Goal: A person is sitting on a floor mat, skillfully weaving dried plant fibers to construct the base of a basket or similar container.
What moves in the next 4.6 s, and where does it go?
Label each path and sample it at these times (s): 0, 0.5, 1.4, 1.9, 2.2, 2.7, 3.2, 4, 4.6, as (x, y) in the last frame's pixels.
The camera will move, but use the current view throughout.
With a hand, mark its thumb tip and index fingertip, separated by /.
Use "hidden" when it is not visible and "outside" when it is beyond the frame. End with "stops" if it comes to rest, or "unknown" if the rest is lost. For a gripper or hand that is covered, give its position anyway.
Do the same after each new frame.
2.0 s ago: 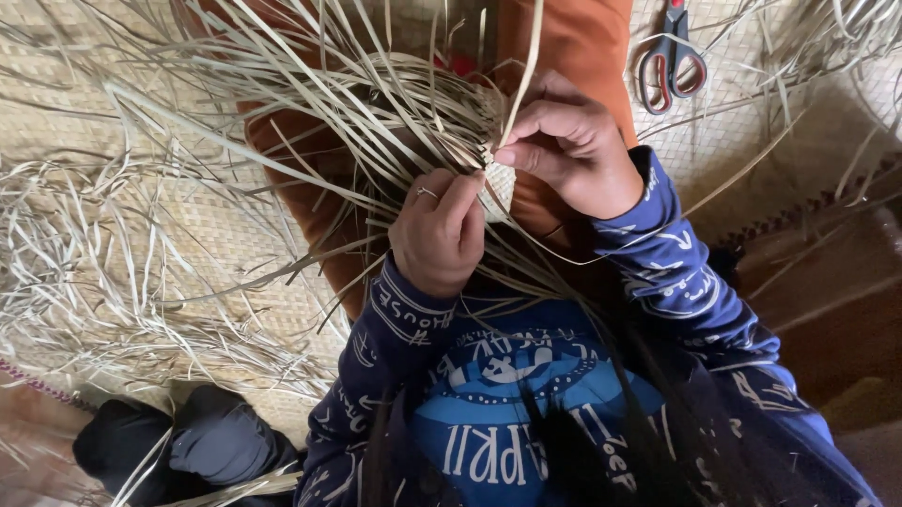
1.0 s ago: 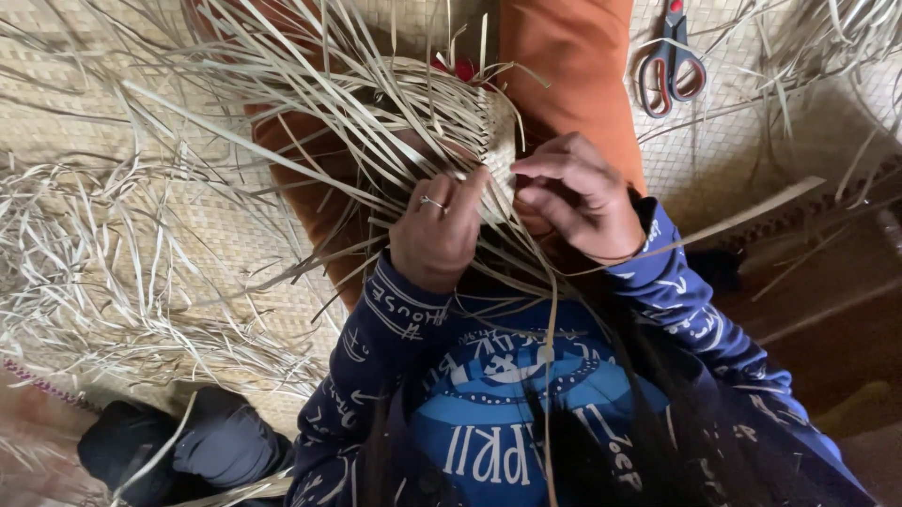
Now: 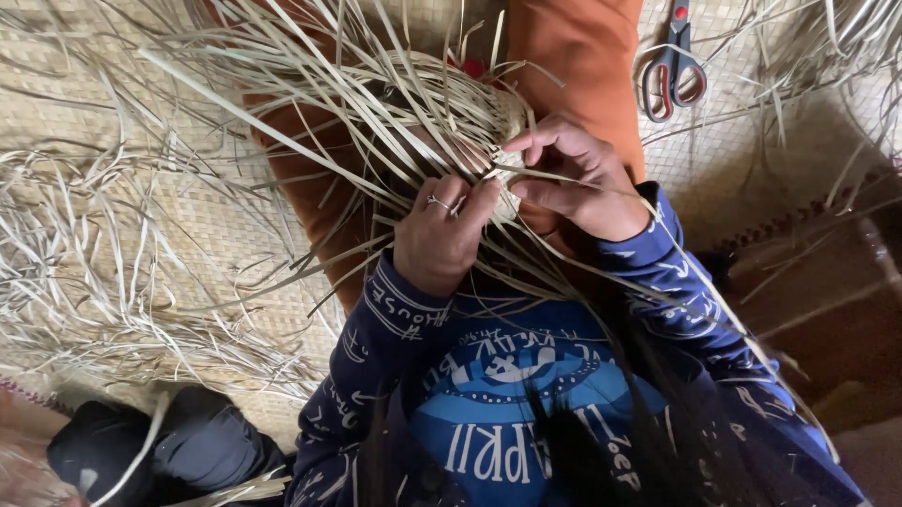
partly woven straw basket: (472, 146) (472, 149) (476, 143) (475, 141) (485, 142) (487, 139) (491, 147) (492, 145) (483, 148)
left hand: (476, 191)/(498, 180) (473, 200)/(498, 174) (478, 194)/(489, 168) (511, 185)/(492, 160) (500, 185)/(485, 181) (547, 175)/(545, 84) (500, 184)/(492, 144) (502, 177)/(508, 180) (506, 170)/(505, 157)
right hand: (508, 194)/(511, 149) (501, 189)/(508, 160) (515, 150)/(516, 140) (507, 260)/(534, 194) (523, 245)/(533, 209) (547, 174)/(534, 148) (590, 138)/(590, 105) (529, 233)/(514, 224) (581, 129)/(586, 128)

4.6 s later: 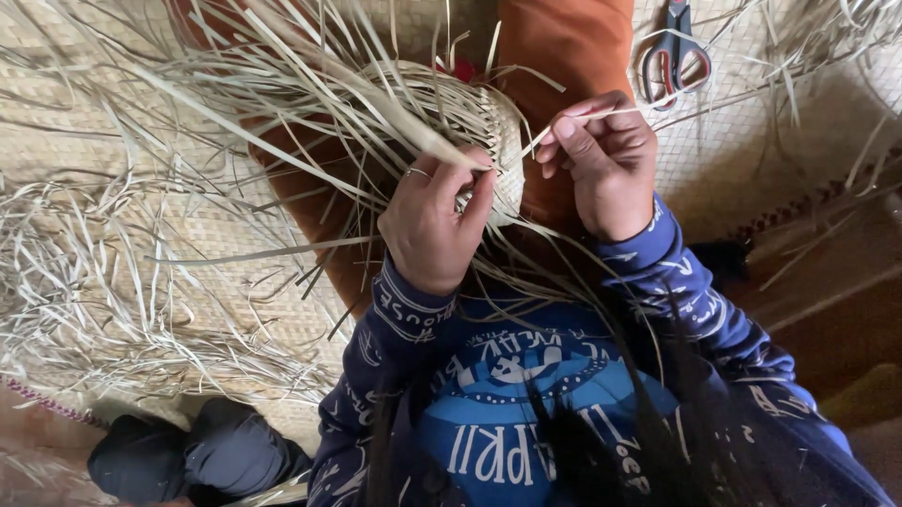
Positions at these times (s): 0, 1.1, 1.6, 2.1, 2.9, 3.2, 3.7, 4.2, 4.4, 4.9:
left hand: (489, 170)/(485, 158) (482, 167)/(481, 152) (487, 162)/(483, 173) (473, 143)/(473, 155) (465, 159)/(445, 133) (497, 175)/(480, 174) (490, 168)/(477, 174) (487, 166)/(474, 176) (486, 167)/(478, 174) (473, 159)/(470, 169)
right hand: (565, 123)/(570, 121) (510, 199)/(502, 186) (541, 181)/(525, 178) (498, 201)/(502, 166) (497, 209)/(512, 194) (497, 208)/(515, 185) (511, 189)/(526, 173) (519, 189)/(513, 182) (525, 166)/(511, 165) (516, 186)/(497, 176)

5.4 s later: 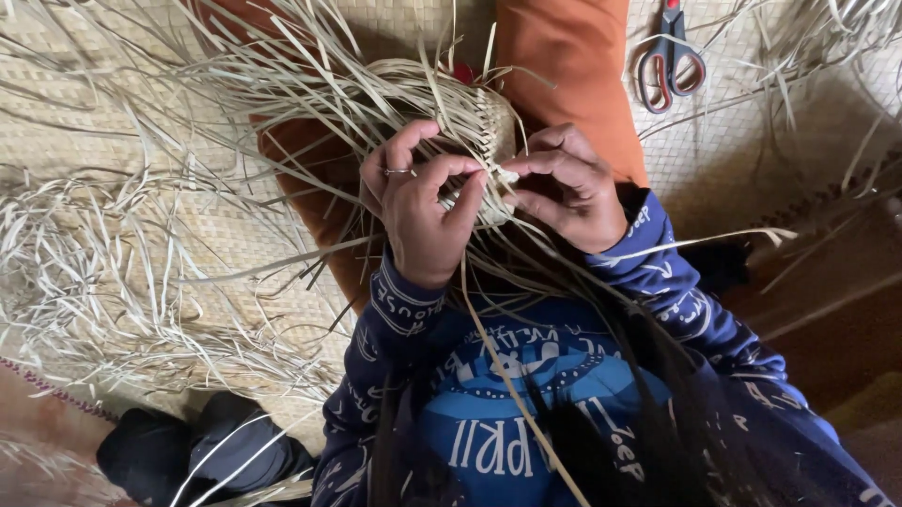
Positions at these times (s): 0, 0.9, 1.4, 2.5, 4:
right hand: (507, 195)/(509, 165) (513, 194)/(507, 187) (502, 187)/(497, 172) (472, 148)/(481, 143) (486, 178)/(496, 154)

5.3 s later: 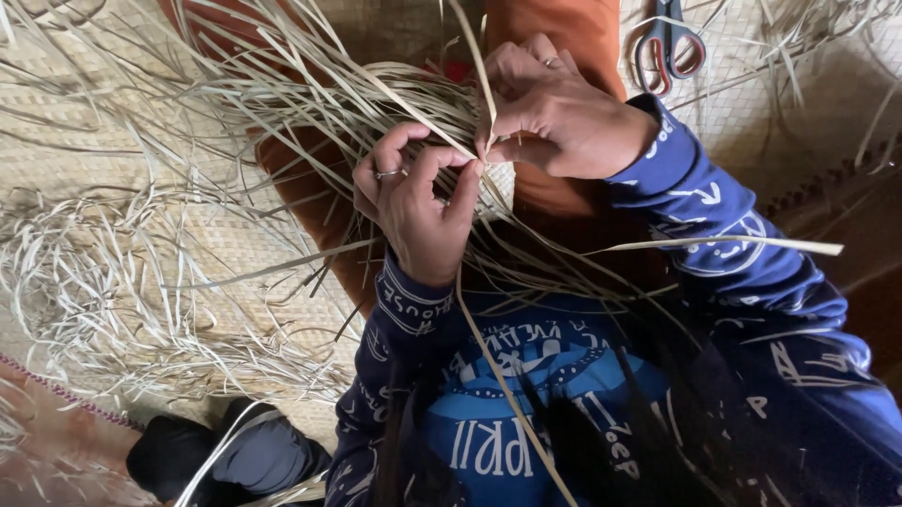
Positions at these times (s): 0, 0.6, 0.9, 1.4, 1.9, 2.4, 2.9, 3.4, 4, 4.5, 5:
left hand: (475, 163)/(461, 166) (476, 162)/(463, 163) (474, 160)/(461, 163) (483, 158)/(463, 162) (485, 167)/(468, 168) (484, 165)/(471, 164) (485, 166)/(466, 164) (479, 169)/(464, 162) (480, 173)/(469, 167) (462, 182)/(488, 183) (472, 176)/(477, 149)
right hand: (501, 155)/(487, 154) (494, 177)/(488, 159) (496, 161)/(488, 163) (495, 156)/(489, 140) (509, 159)/(488, 147) (513, 155)/(487, 152) (497, 152)/(494, 138) (540, 166)/(533, 158) (528, 192)/(507, 176) (531, 168)/(504, 142) (514, 233)/(490, 226)

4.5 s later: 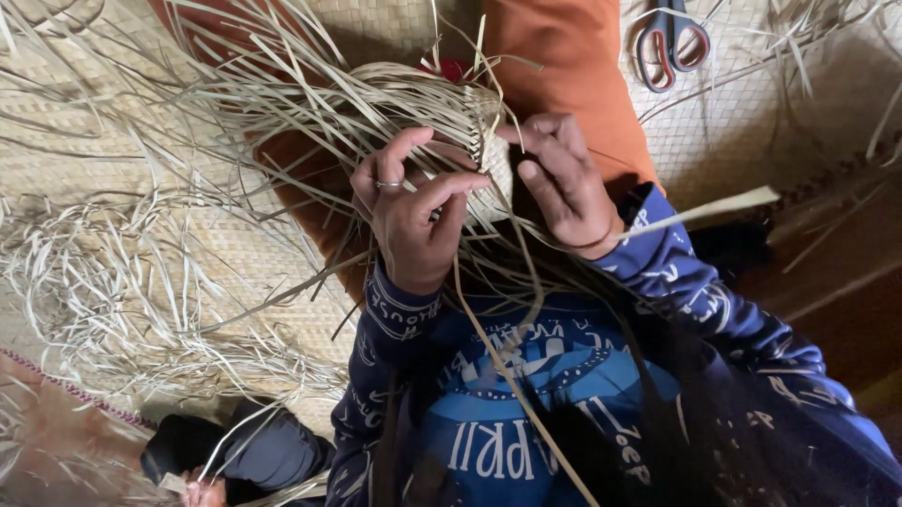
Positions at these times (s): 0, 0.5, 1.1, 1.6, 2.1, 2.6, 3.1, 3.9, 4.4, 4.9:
left hand: (457, 180)/(483, 181) (467, 174)/(471, 148) (460, 184)/(474, 158) (463, 182)/(476, 158) (465, 182)/(475, 159) (464, 181)/(480, 169) (466, 175)/(474, 177) (451, 217)/(448, 235) (436, 162)/(436, 154) (459, 116)/(450, 100)
right hand: (526, 167)/(499, 140) (510, 232)/(486, 225) (493, 225)/(478, 218) (490, 234)/(483, 215) (492, 235)/(491, 226) (537, 214)/(513, 189) (524, 190)/(514, 170) (533, 199)/(504, 184) (495, 182)/(484, 157) (484, 167)/(477, 159)

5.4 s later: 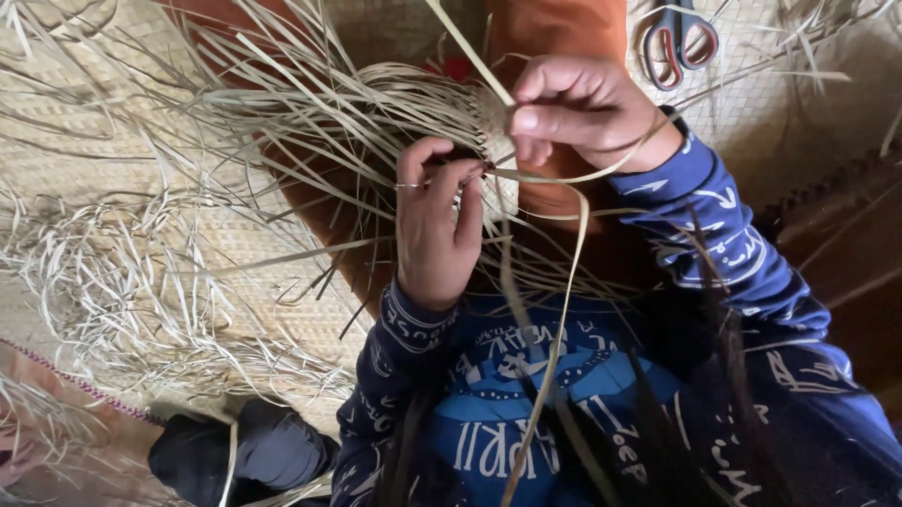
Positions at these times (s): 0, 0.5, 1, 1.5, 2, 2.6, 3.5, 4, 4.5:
partly woven straw basket: (459, 149) (459, 155) (460, 156) (462, 155) (454, 156) (446, 140) stops
left hand: (483, 185)/(479, 170) (507, 201)/(507, 181) (515, 209)/(516, 175) (520, 217)/(526, 175) (520, 217)/(523, 176) (495, 149)/(479, 131) (472, 134)/(465, 124) (465, 140)/(459, 145) (451, 152)/(444, 157)
right hand: (519, 122)/(520, 121) (560, 68)/(556, 73) (581, 90)/(561, 63) (535, 146)/(529, 140) (575, 104)/(566, 113) outside/(717, 20) (502, 107)/(496, 99) (488, 106)/(479, 93) (480, 101)/(484, 101)

